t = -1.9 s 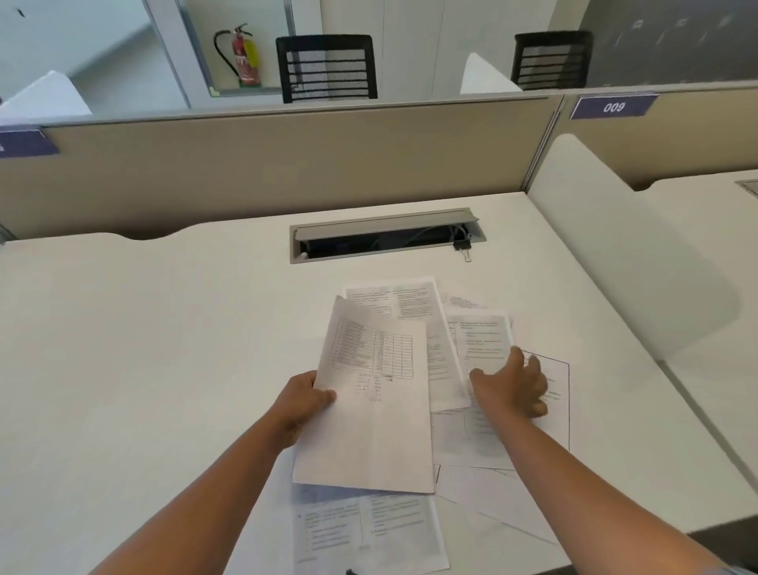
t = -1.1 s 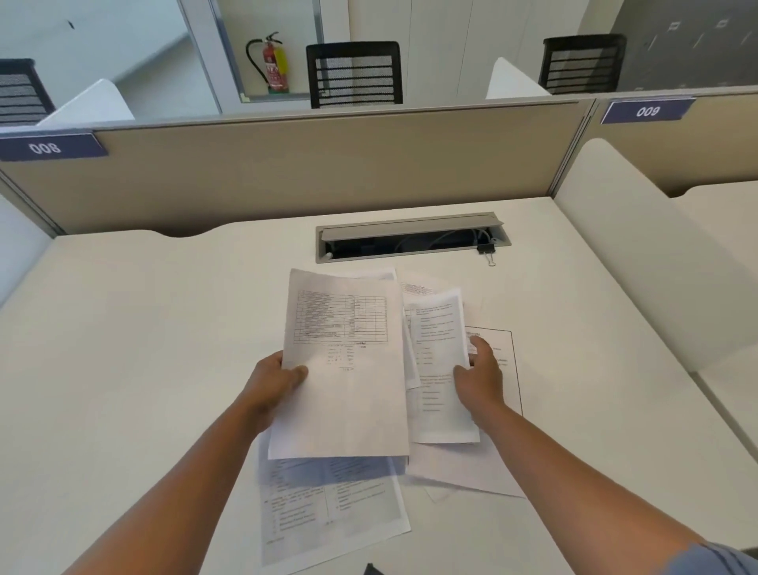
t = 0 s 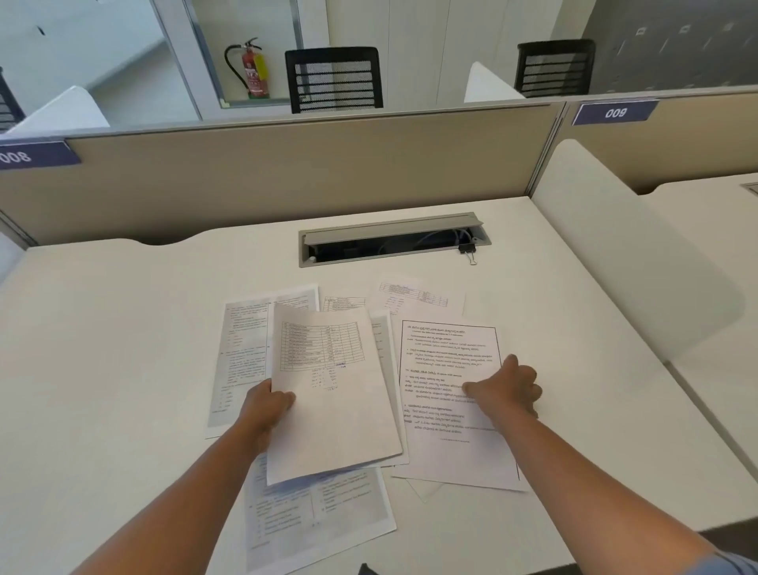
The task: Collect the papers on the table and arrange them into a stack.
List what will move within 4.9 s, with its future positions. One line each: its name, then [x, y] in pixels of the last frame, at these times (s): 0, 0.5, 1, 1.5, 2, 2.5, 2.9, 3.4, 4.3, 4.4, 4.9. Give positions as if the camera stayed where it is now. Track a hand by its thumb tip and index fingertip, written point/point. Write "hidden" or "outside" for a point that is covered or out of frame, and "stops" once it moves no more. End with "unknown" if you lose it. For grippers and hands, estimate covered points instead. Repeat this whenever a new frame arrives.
stack of printed papers: [332, 391] [333, 393] [332, 393] [354, 380] [356, 371] [342, 343] [339, 346] [350, 371] [342, 398] stops
text sheet with black border: [454, 401] [457, 373] [432, 347] [361, 383] [336, 377] [306, 355] [299, 359] [339, 372] [340, 391] stops
bunch of creased, mostly blank sheets: [417, 301] [417, 301] [417, 301] [417, 301] [417, 301] [417, 301] [417, 301] [417, 301] [424, 365] [425, 367] [411, 357]
left hand: [290, 400]/[291, 386] [290, 399]/[290, 387] [295, 399]/[299, 386] [322, 385]/[329, 370] [313, 352]/[316, 342] [281, 357]/[297, 337] [280, 354]/[295, 339] [311, 374]/[317, 363] [299, 393]/[304, 381] stops
right hand: [463, 390]/[503, 370] [502, 346]/[505, 360] [487, 317]/[486, 331] [418, 343]/[414, 332] [403, 341]/[402, 327] [378, 354]/[371, 329] [375, 366]/[364, 340] [390, 364]/[383, 348] [417, 362]/[443, 358] [410, 363]/[438, 360] [407, 356]/[420, 355]

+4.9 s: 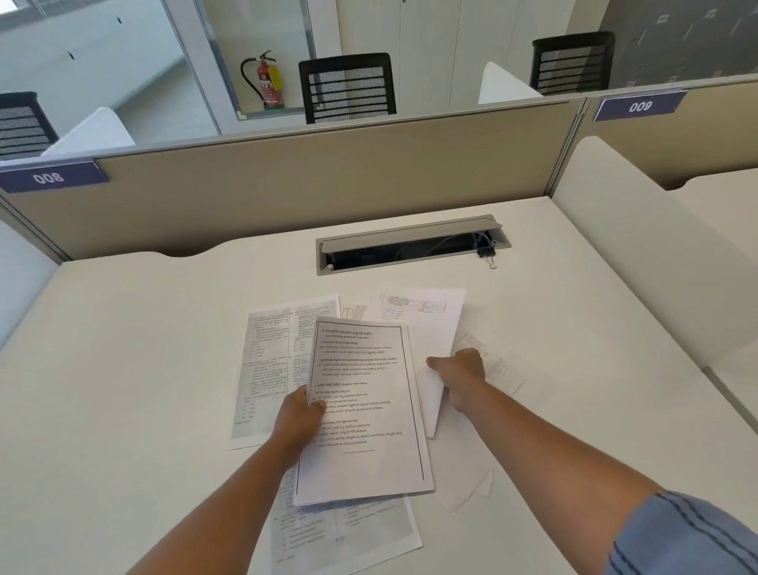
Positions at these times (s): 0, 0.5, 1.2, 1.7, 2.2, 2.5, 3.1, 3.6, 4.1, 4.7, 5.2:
stack of printed papers: [364, 408] [361, 409] [362, 411] [363, 411] [363, 410] [363, 411] [364, 411] [362, 413] [362, 411] [358, 410] [381, 389]
text sheet with black border: [364, 408] [361, 409] [362, 411] [363, 411] [363, 410] [363, 411] [364, 411] [362, 413] [362, 411] [355, 410] [320, 364]
bunch of creased, mostly blank sheets: [432, 368] [463, 381] [472, 391] [471, 392] [458, 385] [457, 384] [447, 377] [453, 377] [500, 364] [465, 364] [399, 362]
left hand: [320, 403]/[326, 391] [320, 403]/[324, 390] [321, 403]/[322, 389] [320, 405]/[323, 391] [320, 404]/[323, 390] [321, 403]/[323, 391] [320, 404]/[324, 391] [320, 404]/[324, 392] [320, 405]/[325, 392] [324, 405]/[328, 390] [339, 388]/[347, 371]
right hand: [428, 364]/[441, 363] [496, 394]/[495, 384] [478, 404]/[521, 406] [464, 371]/[537, 411] [478, 389]/[498, 378] [458, 390]/[509, 392] [462, 391]/[480, 376] [484, 370]/[477, 369] [557, 368]/[550, 382] [518, 362]/[511, 372] [446, 338]/[445, 336]

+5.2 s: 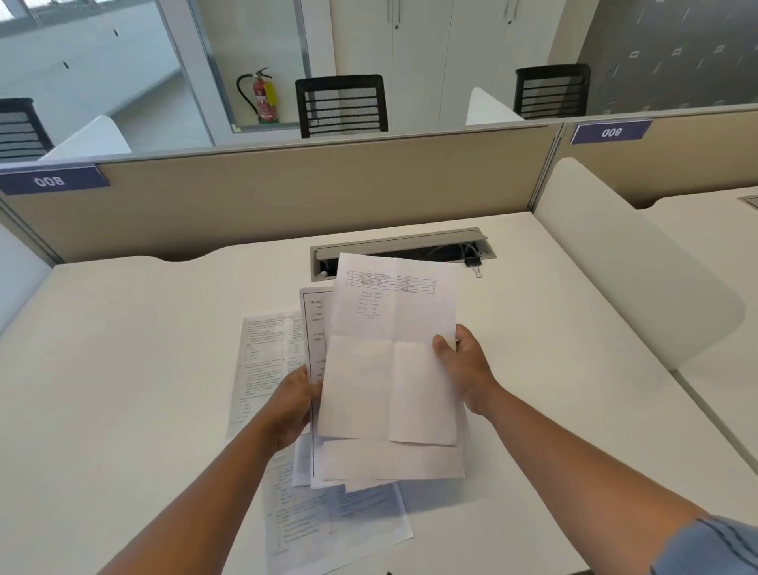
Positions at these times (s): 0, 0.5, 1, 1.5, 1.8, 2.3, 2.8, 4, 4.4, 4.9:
stack of printed papers: [373, 387] [367, 347] [364, 353] [357, 353] [354, 352] [353, 355] [355, 361] [338, 369] [343, 384] [343, 396]
bunch of creased, mostly blank sheets: [391, 359] [371, 332] [364, 353] [357, 353] [354, 352] [353, 355] [355, 361] [338, 369] [343, 384] [343, 396]
sheet with full-page table: [388, 309] [388, 309] [388, 309] [388, 309] [388, 309] [388, 309] [388, 309] [388, 309] [388, 309] [398, 333]
left hand: [332, 385]/[340, 369] [321, 338]/[323, 332] [309, 317]/[322, 326] [250, 324]/[307, 316] [273, 330]/[297, 332] [277, 336]/[301, 343] [281, 349]/[304, 351] [314, 357]/[308, 356] [315, 391]/[312, 382] [309, 397]/[306, 390]
right hand: [435, 338]/[433, 337] [404, 331]/[410, 315] [409, 347]/[395, 334] [399, 351]/[387, 335] [408, 353]/[390, 342] [403, 361]/[388, 349] [398, 373]/[385, 359] [360, 365]/[362, 358] [369, 369]/[372, 364] [409, 350]/[431, 348]

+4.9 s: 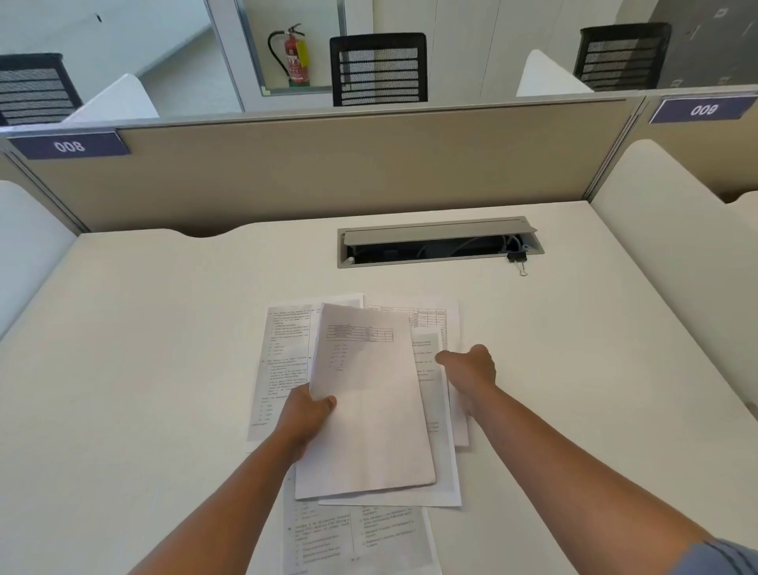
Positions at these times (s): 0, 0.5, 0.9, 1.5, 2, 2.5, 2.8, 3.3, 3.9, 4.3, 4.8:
stack of printed papers: [366, 400] [364, 397] [365, 398] [364, 399] [384, 394] [376, 340] [383, 361] [381, 368] [396, 384] [435, 394] [432, 397]
bunch of creased, mostly blank sheets: [366, 400] [364, 397] [365, 398] [346, 398] hidden hidden hidden hidden hidden hidden hidden
sheet with full-page table: [443, 362] [451, 351] [496, 338] [440, 384] [386, 390] [378, 344] [383, 366] [380, 373] [395, 388] [434, 396] [431, 399]
two-column printed sheet: [287, 362] [287, 362] [287, 362] [287, 362] [287, 362] [287, 362] [287, 362] [287, 362] [287, 362] [309, 383] [310, 379]
left hand: [330, 399]/[327, 390] [331, 398]/[327, 388] [331, 399]/[327, 389] [340, 399]/[336, 387] [356, 394]/[367, 389] [348, 344]/[337, 328] [357, 356]/[344, 338] [359, 369]/[348, 345] [374, 384]/[362, 370] [310, 384]/[257, 382] [267, 390]/[266, 388]
right hand: [442, 357]/[466, 355] [490, 349]/[479, 350] [555, 331]/[547, 344] [483, 364]/[474, 368] [428, 381]/[425, 358] [428, 352]/[423, 325] [424, 376]/[411, 352] [421, 387]/[406, 364] [422, 377]/[422, 368] [459, 395]/[459, 385] [454, 395]/[456, 386]

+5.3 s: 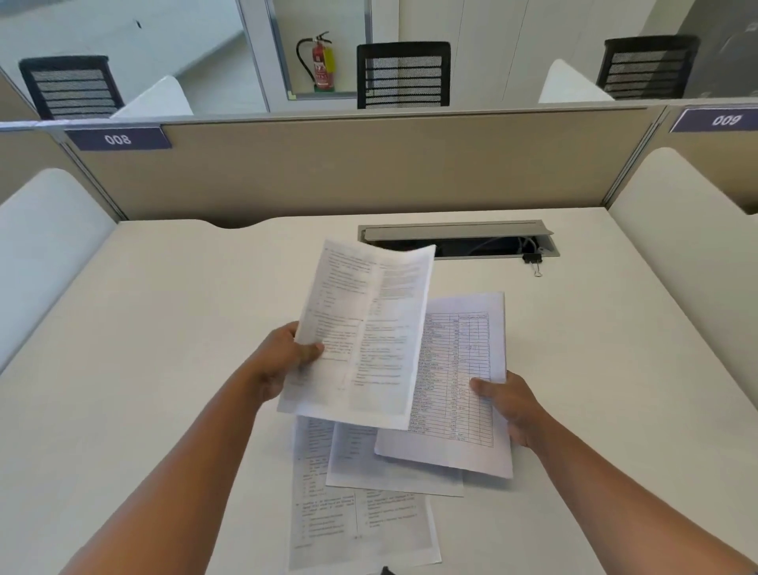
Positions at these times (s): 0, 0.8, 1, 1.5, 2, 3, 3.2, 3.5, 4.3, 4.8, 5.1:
stack of printed papers: [448, 385] [419, 382] [417, 382] [419, 382] [437, 386] [428, 408] [427, 408] [427, 407] [432, 408] [411, 398] [399, 391]
two-column printed sheet: [362, 334] [427, 387] [426, 386] [427, 389] [442, 394] [429, 415] [428, 417] [429, 419] [439, 424] [498, 463] hidden
two-column printed sheet: [370, 458] [370, 458] [370, 458] [370, 458] [357, 424] [350, 433] [349, 435] [353, 435] [371, 403] [393, 401] [398, 397]
two-column printed sheet: [361, 512] [361, 512] [361, 512] [361, 512] [361, 512] [379, 534] [386, 534] [394, 533] [306, 472] [386, 497] [393, 495]
left hand: [324, 354]/[325, 341] [372, 356]/[367, 335] [367, 355]/[356, 337] [373, 384]/[376, 356] [350, 380]/[344, 362] [329, 405]/[334, 406] [330, 400]/[335, 403] [345, 396]/[340, 402] [348, 306]/[323, 277] [344, 346]/[319, 317] [348, 351]/[309, 329]
right hand: [469, 386]/[469, 376] [485, 340]/[446, 354] [463, 348]/[442, 349] [458, 372]/[448, 354] [469, 381]/[465, 364] [456, 395]/[452, 381] [457, 395]/[455, 382] [458, 394]/[454, 381] [462, 396]/[458, 383] [452, 358]/[438, 363] [439, 381]/[432, 366]

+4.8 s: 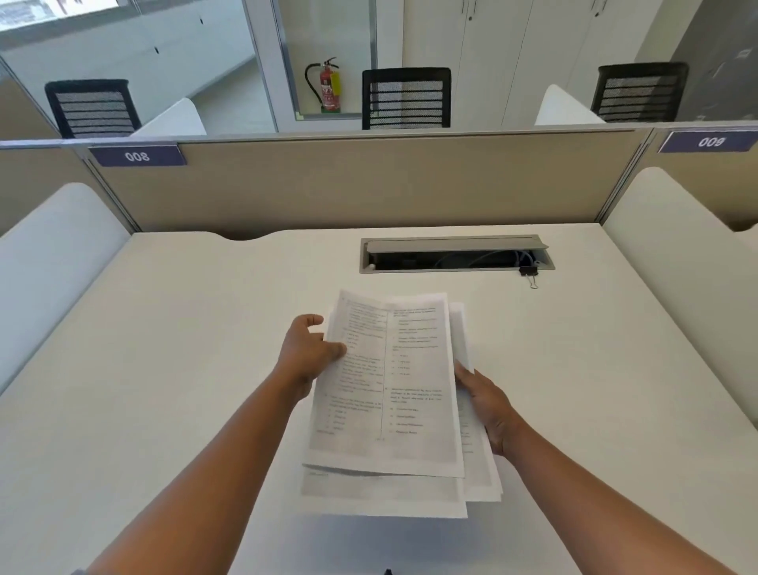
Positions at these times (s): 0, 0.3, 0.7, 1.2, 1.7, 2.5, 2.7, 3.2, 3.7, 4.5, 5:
stack of printed papers: [409, 401] [398, 394] [395, 367] [396, 339] [399, 343] [393, 353] [393, 351] [393, 350] [392, 365] [369, 335] [390, 332]
two-column printed sheet: [386, 382] [390, 380] [394, 357] [395, 339] [399, 342] [393, 353] [393, 351] [393, 350] [392, 365] [368, 335] [389, 332]
two-column printed sheet: [383, 491] [389, 491] [398, 465] hidden hidden hidden hidden hidden hidden hidden hidden
left hand: [346, 350]/[322, 323] [349, 355]/[312, 335] [348, 347]/[351, 343] [314, 315]/[346, 323] [311, 318]/[355, 323] [304, 327]/[346, 329] [300, 331]/[345, 332] [339, 323]/[360, 337] [366, 380]/[368, 359] [359, 359]/[347, 340] [312, 341]/[303, 329]
right hand: [448, 363]/[435, 369] [435, 385]/[430, 372] [426, 368]/[428, 347] [429, 353]/[424, 336] [434, 357]/[422, 340] [426, 374]/[414, 346] [424, 377]/[414, 349] [417, 374]/[413, 358] [428, 370]/[421, 361] [410, 366]/[409, 347] [441, 340]/[437, 329]

